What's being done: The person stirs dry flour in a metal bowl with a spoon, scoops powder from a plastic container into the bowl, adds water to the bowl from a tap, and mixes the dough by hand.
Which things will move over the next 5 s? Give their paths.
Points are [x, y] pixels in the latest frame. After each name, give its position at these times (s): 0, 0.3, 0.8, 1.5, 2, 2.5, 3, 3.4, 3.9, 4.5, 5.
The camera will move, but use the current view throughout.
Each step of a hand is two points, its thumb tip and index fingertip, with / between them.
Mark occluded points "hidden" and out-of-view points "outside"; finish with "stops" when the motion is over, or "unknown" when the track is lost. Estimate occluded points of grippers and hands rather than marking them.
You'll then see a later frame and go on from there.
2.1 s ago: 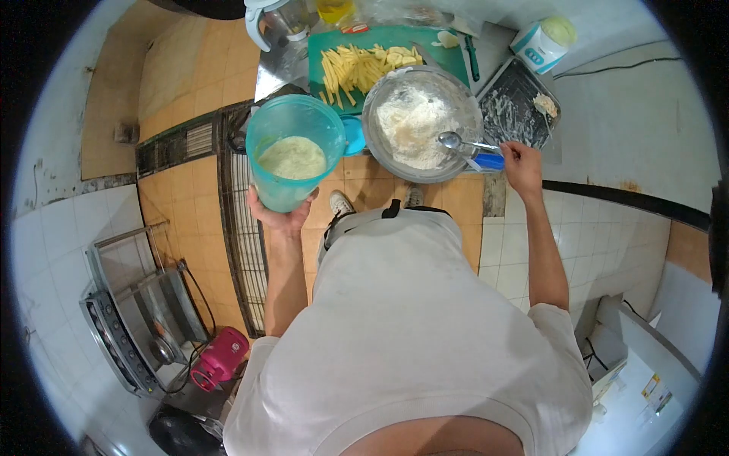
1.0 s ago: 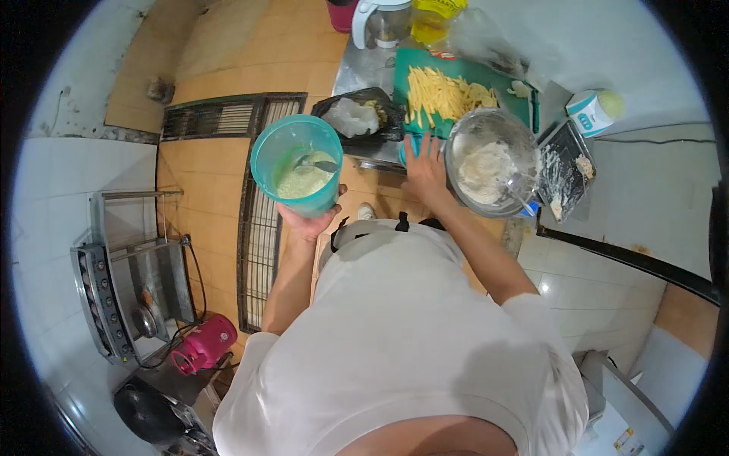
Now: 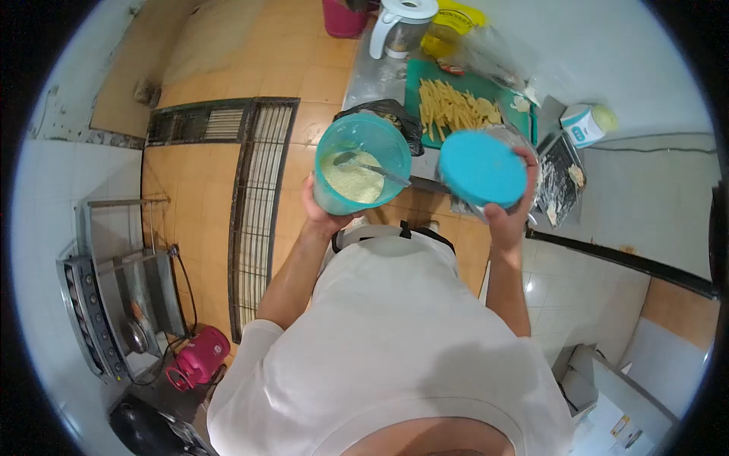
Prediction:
teal plastic container: [359, 164] [401, 167] [433, 195] [430, 203] [456, 229] [470, 320] [451, 396] [379, 442] outside outside outside
round blue lid: [483, 169] [461, 162] [504, 207] [501, 220] [543, 278] [532, 387] [498, 450] outside outside outside outside
left hand: [307, 171]/[351, 160] [351, 159]/[398, 157] [379, 170]/[422, 163] [371, 192]/[408, 162] [383, 220]/[419, 171] [428, 305]/[463, 281] [402, 388]/[444, 380] [332, 455]/[333, 417] outside outside outside
right hand: [480, 205]/[512, 150] [447, 212]/[488, 139] [481, 253]/[499, 168] [480, 265]/[503, 168] [512, 322]/[552, 244] [520, 400]/[510, 419] [490, 448]/outside outside outside outside outside

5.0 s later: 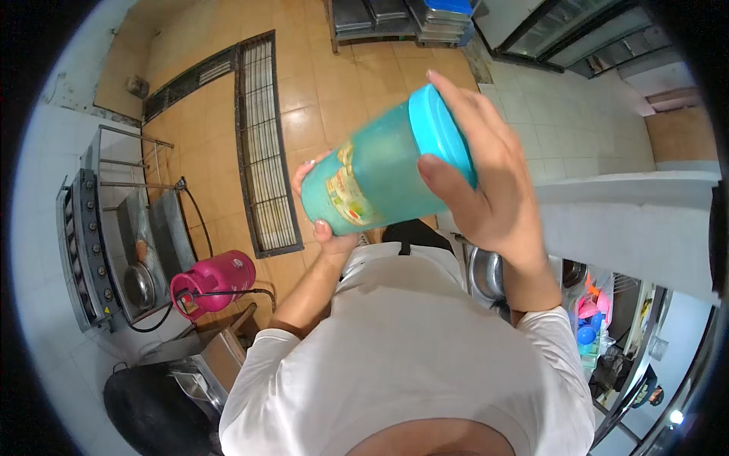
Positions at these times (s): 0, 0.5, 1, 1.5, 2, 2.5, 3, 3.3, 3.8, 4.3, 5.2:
teal plastic container: [374, 173] [416, 350] [411, 424] [467, 447] [522, 442] [522, 450] outside outside outside outside [491, 451]
round blue lid: [442, 137] [494, 447] outside outside outside outside outside outside outside outside outside
left hand: [319, 218]/[310, 159] [372, 376]/[356, 320] [404, 418]/[406, 384] outside/[438, 439] [500, 450]/[507, 427] [504, 454]/[515, 429] outside outside outside outside/[493, 454] [474, 443]/[491, 433]
right hand: [431, 160]/[444, 86] [464, 404]/[498, 348] outside outside/[510, 448] outside/[554, 441] outside outside/[543, 448] outside outside outside outside

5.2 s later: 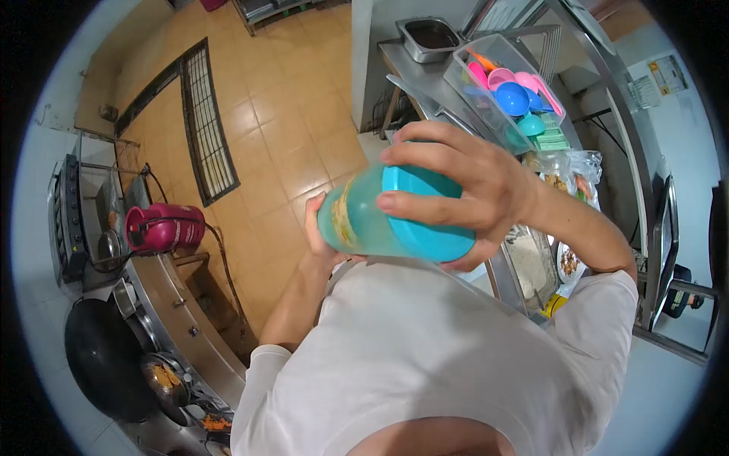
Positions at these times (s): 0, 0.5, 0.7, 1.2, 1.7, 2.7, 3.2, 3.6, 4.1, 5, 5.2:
teal plastic container: [364, 213] [414, 194] [481, 174] [528, 170] [500, 96] hidden hidden hidden hidden hidden hidden
round blue lid: [428, 214] [507, 180] [544, 172] [551, 169] [526, 97] hidden hidden hidden hidden hidden hidden
metal spoon: hidden hidden hidden hidden hidden hidden outside outside outside outside [139, 8]
metal mixing bowl with flour: hidden hidden hidden hidden hidden outside outside outside outside [148, 5] [135, 16]
left hand: [318, 195]/[368, 194] [365, 169]/[408, 178] [427, 158]/[458, 172] [485, 168]/[480, 167] [319, 140]/[319, 137] [218, 7]/[218, 9] outside outside outside [150, 10]/[151, 15] [138, 21]/[138, 27]
right hand: [438, 253]/[389, 203] [476, 233]/[473, 162] [506, 215]/[536, 151] [528, 191]/[548, 157] [450, 67]/[423, 57] outside outside outside outside outside [146, 6]/[146, 7]

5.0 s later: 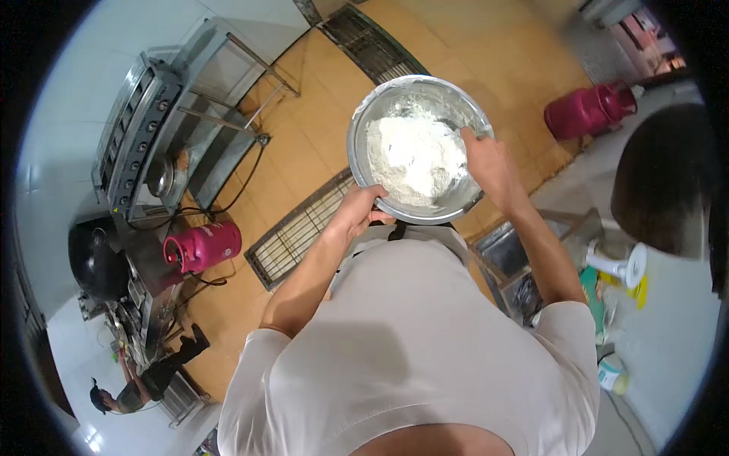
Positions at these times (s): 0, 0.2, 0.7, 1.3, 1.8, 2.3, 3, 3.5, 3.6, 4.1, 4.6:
metal spoon: [458, 139] [416, 98] [360, 3] outside outside outside outside outside outside outside outside
metal mixing bowl with flour: [420, 149] [387, 93] [346, 2] outside outside outside outside outside outside outside outside
left hand: [385, 190]/[384, 179] [359, 135]/[357, 128] [322, 33]/[328, 34] outside outside outside outside outside outside outside outside
right hand: [473, 146]/[471, 137] [436, 115]/[435, 111] [382, 11]/[381, 8] outside outside outside outside outside outside outside outside

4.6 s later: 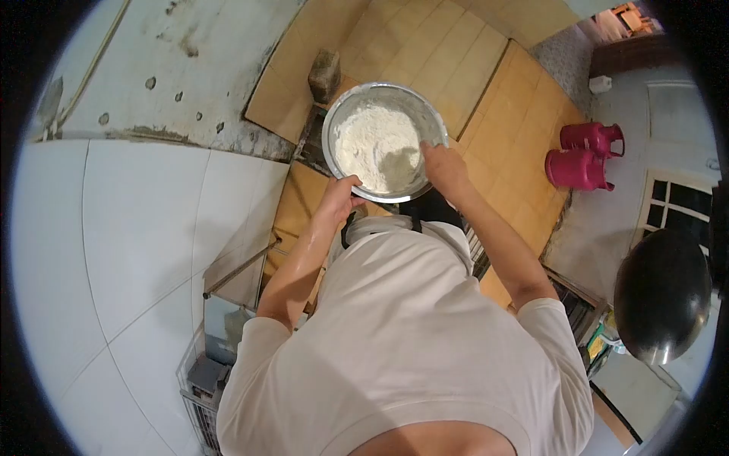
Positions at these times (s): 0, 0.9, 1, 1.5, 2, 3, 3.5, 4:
metal spoon: [410, 150] [422, 40] [417, 26] outside outside hidden hidden hidden
metal mixing bowl with flour: [385, 142] [414, 26] [412, 19] outside outside outside outside outside
left hand: [359, 179]/[362, 174] [406, 47]/[403, 50] [404, 39]/[401, 42] [384, 3]/[384, 6] outside outside outside outside
right hand: [428, 156]/[426, 150] [440, 42]/[435, 40] [432, 29]/[427, 27] outside outside outside outside outside

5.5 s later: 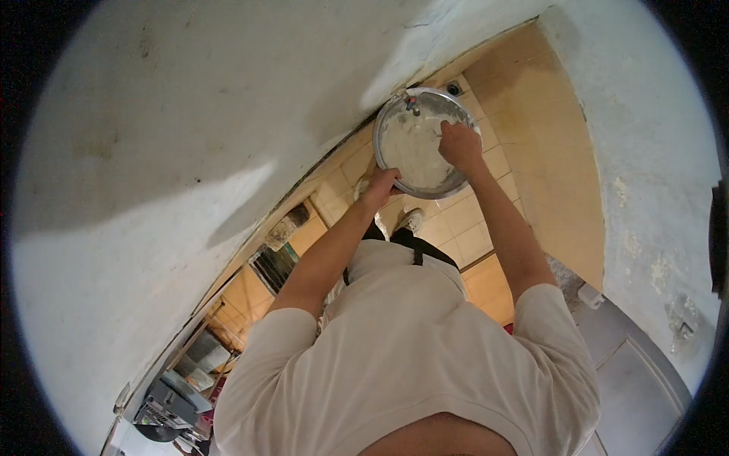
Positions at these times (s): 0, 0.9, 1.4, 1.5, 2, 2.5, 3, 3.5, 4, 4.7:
metal spoon: [439, 132] hidden hidden hidden hidden [435, 168] [471, 198] [467, 199] [466, 206] [432, 245]
metal mixing bowl with flour: [427, 142] [431, 143] [429, 143] [430, 142] [427, 145] [427, 187] [439, 212] [440, 227] stops
left hand: [400, 174]/[395, 161] [407, 173]/[404, 164] [404, 172]/[402, 162] [404, 172]/[402, 163] [400, 179]/[396, 165] [386, 213]/[387, 196] [399, 246]/[400, 227] [397, 259]/[402, 243] [389, 260]/[390, 241] [395, 260]/[398, 244]
right hand: [446, 137]/[449, 132] [406, 106]/[420, 109] [412, 105]/[421, 105] [411, 104]/[419, 104] [414, 116]/[416, 125] [447, 190]/[448, 180] [483, 215]/[479, 200] [479, 224]/[475, 212] [477, 230]/[478, 219] [455, 266]/[454, 254]

